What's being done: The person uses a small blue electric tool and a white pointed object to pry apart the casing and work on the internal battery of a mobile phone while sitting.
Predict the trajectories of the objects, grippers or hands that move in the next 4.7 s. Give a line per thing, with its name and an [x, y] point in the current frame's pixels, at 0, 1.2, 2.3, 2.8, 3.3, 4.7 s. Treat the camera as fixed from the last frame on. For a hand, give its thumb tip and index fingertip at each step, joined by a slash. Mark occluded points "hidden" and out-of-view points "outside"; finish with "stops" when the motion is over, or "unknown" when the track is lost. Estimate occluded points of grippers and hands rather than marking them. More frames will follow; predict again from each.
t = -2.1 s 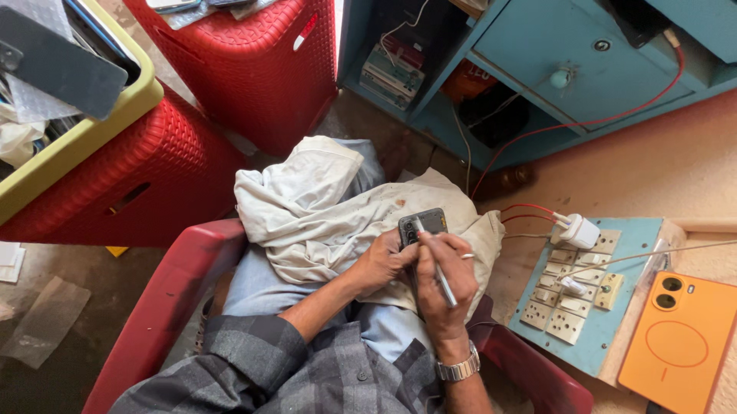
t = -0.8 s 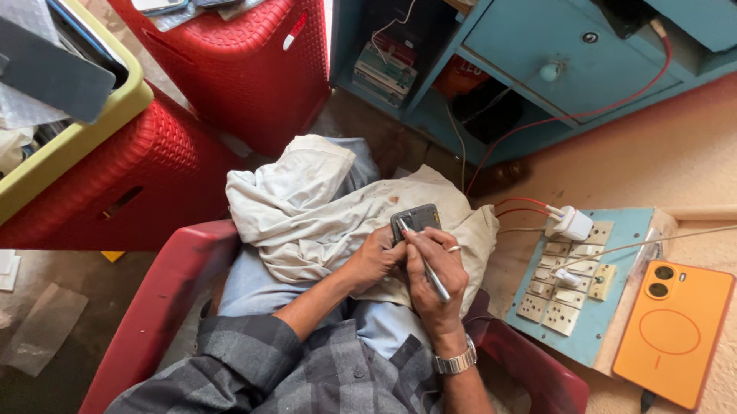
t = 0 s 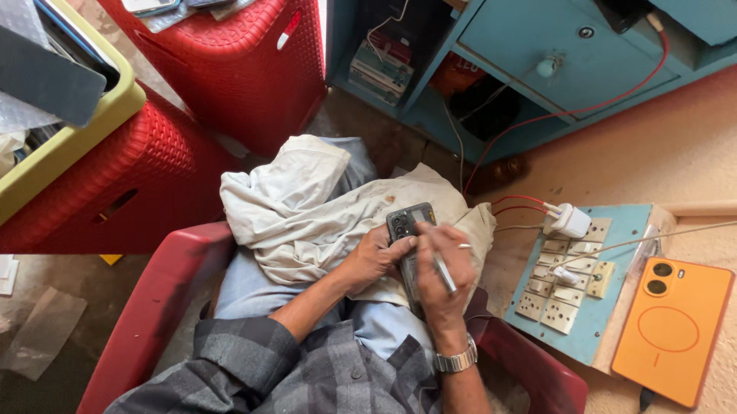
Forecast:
opened dark phone with exposed battery: [413, 251] [413, 242] [394, 266] [390, 266] [389, 265] [423, 244]
slim silver pointed pry tool: [436, 255] [419, 258] [467, 254] [456, 259] [448, 257] hidden
left hand: [412, 239]/[420, 238] [407, 238]/[417, 241] [417, 256]/[428, 237] [417, 259]/[423, 236] [416, 258]/[422, 238] [425, 255]/[429, 211]
right hand: [426, 238]/[427, 222] [404, 245]/[403, 229] [448, 242]/[450, 225] [441, 244]/[444, 231] [434, 242]/[436, 229] [492, 242]/[488, 232]

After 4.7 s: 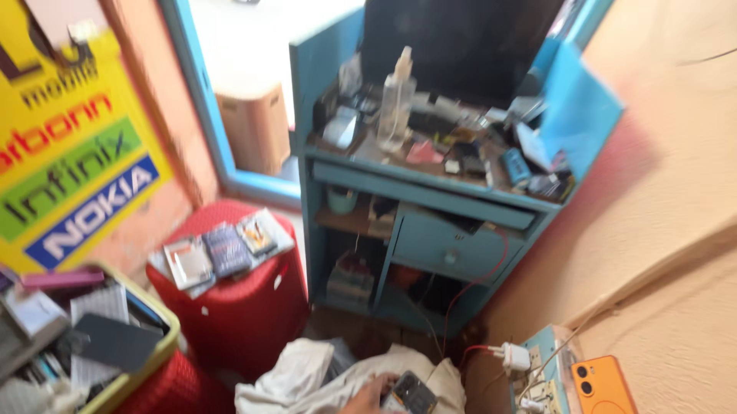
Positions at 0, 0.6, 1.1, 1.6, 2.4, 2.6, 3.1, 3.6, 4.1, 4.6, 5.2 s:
opened dark phone with exposed battery: [408, 399] outside [159, 397] [216, 388] [294, 375] [385, 375] outside [407, 393] [400, 407] [402, 408] [385, 409]
slim silver pointed pry tool: hidden outside outside outside outside outside outside [429, 378] [404, 380] [387, 380] [477, 300]
left hand: [411, 407]/[406, 369] outside/[368, 379] [158, 408]/[157, 371] outside [283, 386]/[283, 345] [386, 375]/[387, 348] outside/[426, 396] [405, 394]/[401, 377] [391, 377]/[392, 365] [398, 382]/[396, 374] [370, 383]/[370, 370]
right hand: [465, 386]/[460, 379] outside outside outside outside outside outside [439, 378]/[433, 362] [411, 380]/[407, 367] [394, 387]/[392, 372] [489, 305]/[482, 305]

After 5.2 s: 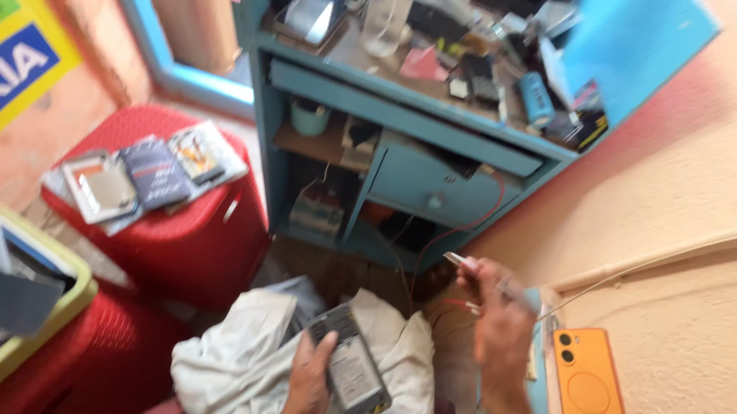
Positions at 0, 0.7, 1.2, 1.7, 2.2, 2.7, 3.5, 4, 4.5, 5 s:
opened dark phone with exposed battery: [349, 361] [341, 334] [344, 335] [342, 357] [339, 359] [321, 336] [252, 298] [267, 317] [300, 340] [265, 321]
slim silver pointed pry tool: [484, 276] [531, 89] stops
blue and white toothbrush: hidden hidden [553, 69] [363, 330] [367, 326] [316, 332] [360, 337] [360, 324] [354, 362] [378, 370]
left hand: [333, 335]/[333, 318] [335, 330]/[333, 305] [330, 323]/[342, 297] [287, 328]/[332, 286] [278, 334]/[328, 284] [262, 304]/[312, 262] [163, 283]/[228, 235] [185, 292]/[251, 245] [240, 305]/[292, 259] [202, 300]/[258, 248]
right hand: [488, 269]/[476, 265] [504, 102]/[522, 107] [541, 122]/[537, 123] [371, 363]/[370, 331] [371, 358]/[369, 328] [339, 373]/[333, 341] [375, 368]/[367, 342] [364, 357]/[360, 327] [369, 376]/[364, 348] [383, 373]/[379, 348]

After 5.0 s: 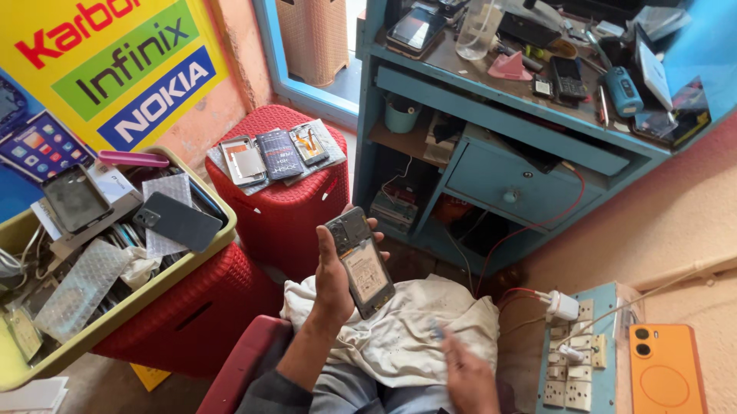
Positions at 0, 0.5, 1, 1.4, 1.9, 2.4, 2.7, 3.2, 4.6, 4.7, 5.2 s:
opened dark phone with exposed battery: [359, 261] [397, 295] [402, 295] [400, 292] [409, 313] [409, 313] [412, 313] [412, 315] [441, 331] stops
slim silver pointed pry tool: [603, 106] [603, 106] [603, 106] [603, 106] [603, 106] [603, 106] [586, 101] [611, 120] [476, 314] [471, 309] [463, 300]
blue and white toothbrush: [439, 331] [407, 280] [416, 291] [467, 267] [527, 180] [576, 109] [576, 109] [576, 109] hidden hidden hidden
left hand: [323, 231]/[359, 209] [375, 255]/[409, 246] [380, 255]/[410, 243] [375, 252]/[408, 245] [408, 273]/[428, 290] [411, 277]/[425, 294] [416, 278]/[426, 294] [417, 287]/[427, 291] [439, 322]/[438, 310] [440, 323]/[439, 315] [441, 318]/[441, 316]
right hand: [442, 336]/[440, 317] [421, 305]/[419, 284] [427, 314]/[424, 294] [475, 300]/[467, 295] [593, 134]/[593, 124] [593, 125]/[595, 122] [596, 118]/[597, 116] [624, 133]/[614, 130] [466, 312]/[460, 300] [462, 308]/[458, 295] [451, 301]/[452, 290]

